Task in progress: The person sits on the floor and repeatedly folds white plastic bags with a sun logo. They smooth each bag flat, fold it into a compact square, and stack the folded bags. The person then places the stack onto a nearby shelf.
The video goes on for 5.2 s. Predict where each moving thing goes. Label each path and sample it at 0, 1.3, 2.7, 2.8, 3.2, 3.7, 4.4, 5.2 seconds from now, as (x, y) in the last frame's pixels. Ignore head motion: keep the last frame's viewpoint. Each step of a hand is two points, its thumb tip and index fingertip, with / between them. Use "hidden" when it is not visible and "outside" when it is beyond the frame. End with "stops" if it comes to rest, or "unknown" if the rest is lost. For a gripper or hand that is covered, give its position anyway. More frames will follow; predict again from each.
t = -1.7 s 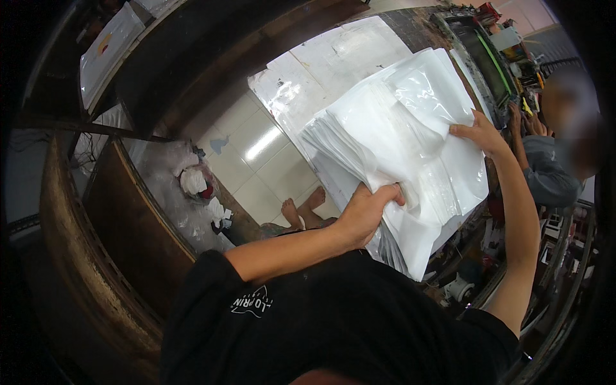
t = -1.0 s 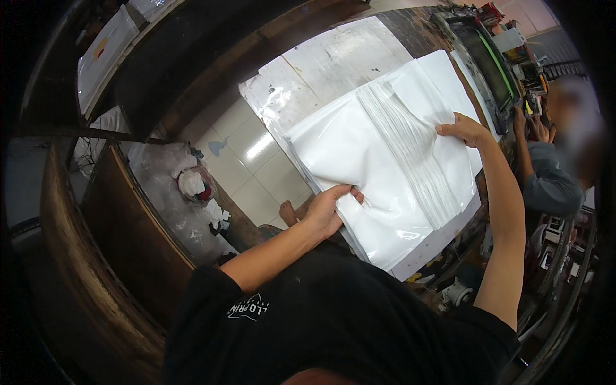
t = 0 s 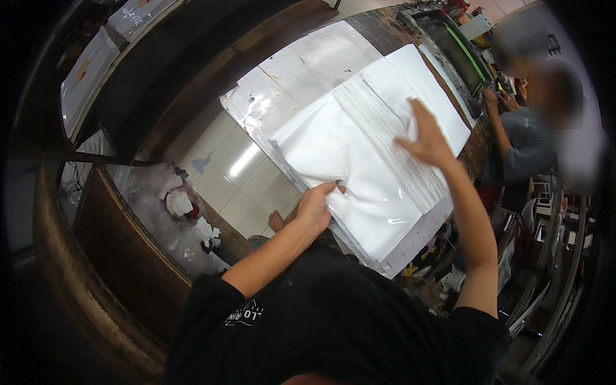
thick stack of white sun-logo bags: (373, 159) (377, 142) (386, 143) (384, 141) (386, 140) (384, 141) (395, 143) (393, 152)
left hand: (333, 183)/(337, 180) (324, 186)/(327, 185) (320, 183)/(324, 182) (319, 183)/(322, 182) (320, 183)/(323, 182) (318, 186)/(320, 185) (315, 139)/(308, 132) (389, 85)/(373, 77)
right hand: (398, 144)/(409, 101) (430, 97)/(435, 80) (398, 143)/(398, 107) (414, 128)/(410, 95) (435, 88)/(443, 68) (401, 103)/(410, 83) (458, 156)/(467, 157) (446, 165)/(444, 161)

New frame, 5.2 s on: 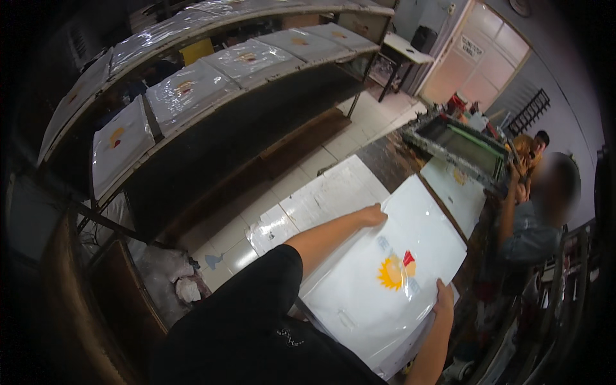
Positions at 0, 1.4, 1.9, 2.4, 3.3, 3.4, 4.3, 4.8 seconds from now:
thin batch of white sun-logo bags: (77, 101) (77, 101) (77, 101) (77, 101) (81, 118) (81, 117) (80, 106) (78, 85)
right hand: (438, 277)/(438, 273) (138, 14)/outside (127, 11)/outside (96, 56)/(98, 52) (104, 69)/(102, 65) (105, 66)/(106, 62) (92, 60)/(93, 57) (68, 53)/(64, 57)

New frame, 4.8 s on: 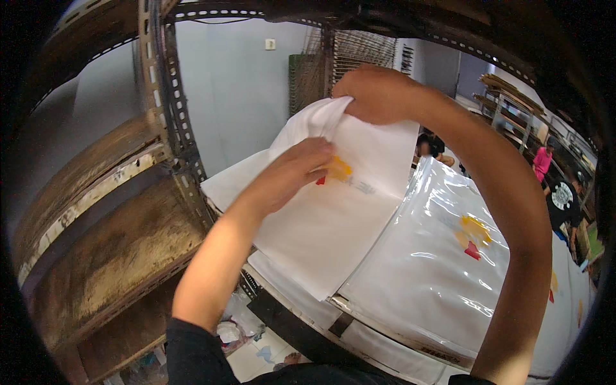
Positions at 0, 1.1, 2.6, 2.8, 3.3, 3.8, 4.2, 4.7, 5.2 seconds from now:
thin batch of white sun-logo bags: (322, 197) (307, 196) (180, 316) (196, 353) outside (259, 381) outside outside outside
thin batch of white sun-logo bags: (443, 260) (443, 260) (443, 260) (443, 260) (414, 257) (421, 260) (423, 259) (465, 253) hidden
left hand: (326, 148)/(331, 144) (246, 113)/(223, 135) (79, 214)/(79, 211) (178, 344)/(168, 332) outside outside outside outside/(269, 379) outside
right hand: (351, 110)/(344, 106) (339, 97)/(327, 95) (108, 352)/(121, 281) (381, 173)/(376, 147) (461, 188)/(461, 183) (468, 190)/(462, 171) (469, 187)/(462, 170) (507, 147)/(500, 132) outside/(513, 352)

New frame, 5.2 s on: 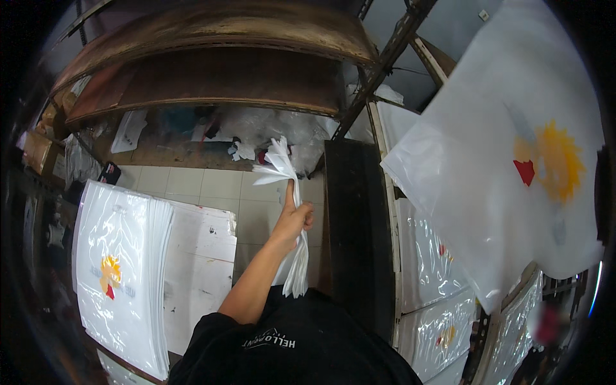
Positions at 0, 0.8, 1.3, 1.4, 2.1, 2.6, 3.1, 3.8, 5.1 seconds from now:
thin batch of white sun-logo bags: (294, 221) (273, 250) (290, 233) (290, 233) (302, 234) (305, 238) (302, 244) (313, 247) (310, 285)
thin batch of white sun-logo bags: (520, 168) (372, 166) (320, 240) (319, 239) (319, 237) (321, 240) (319, 246) (317, 250) (308, 282)
thin batch of white sun-logo bags: (515, 332) (515, 332) (515, 332) (515, 332) (515, 332) (515, 332) (515, 332) (515, 332) (468, 316)
left hand: (311, 206)/(290, 182) (280, 218)/(264, 204) (320, 227)/(304, 203) (318, 227)/(305, 207) (330, 249)/(316, 218) (340, 251)/(328, 219) (336, 269)/(327, 226) (323, 265)/(321, 222) (293, 265)/(296, 264)
right hand: (557, 98)/(568, 84) (424, 99)/(425, 104) (321, 215)/(321, 211) (320, 228)/(321, 222) (330, 260)/(326, 237) (337, 224)/(334, 218) (337, 202)/(328, 187) (352, 207)/(350, 184) (523, 309)/(528, 303)

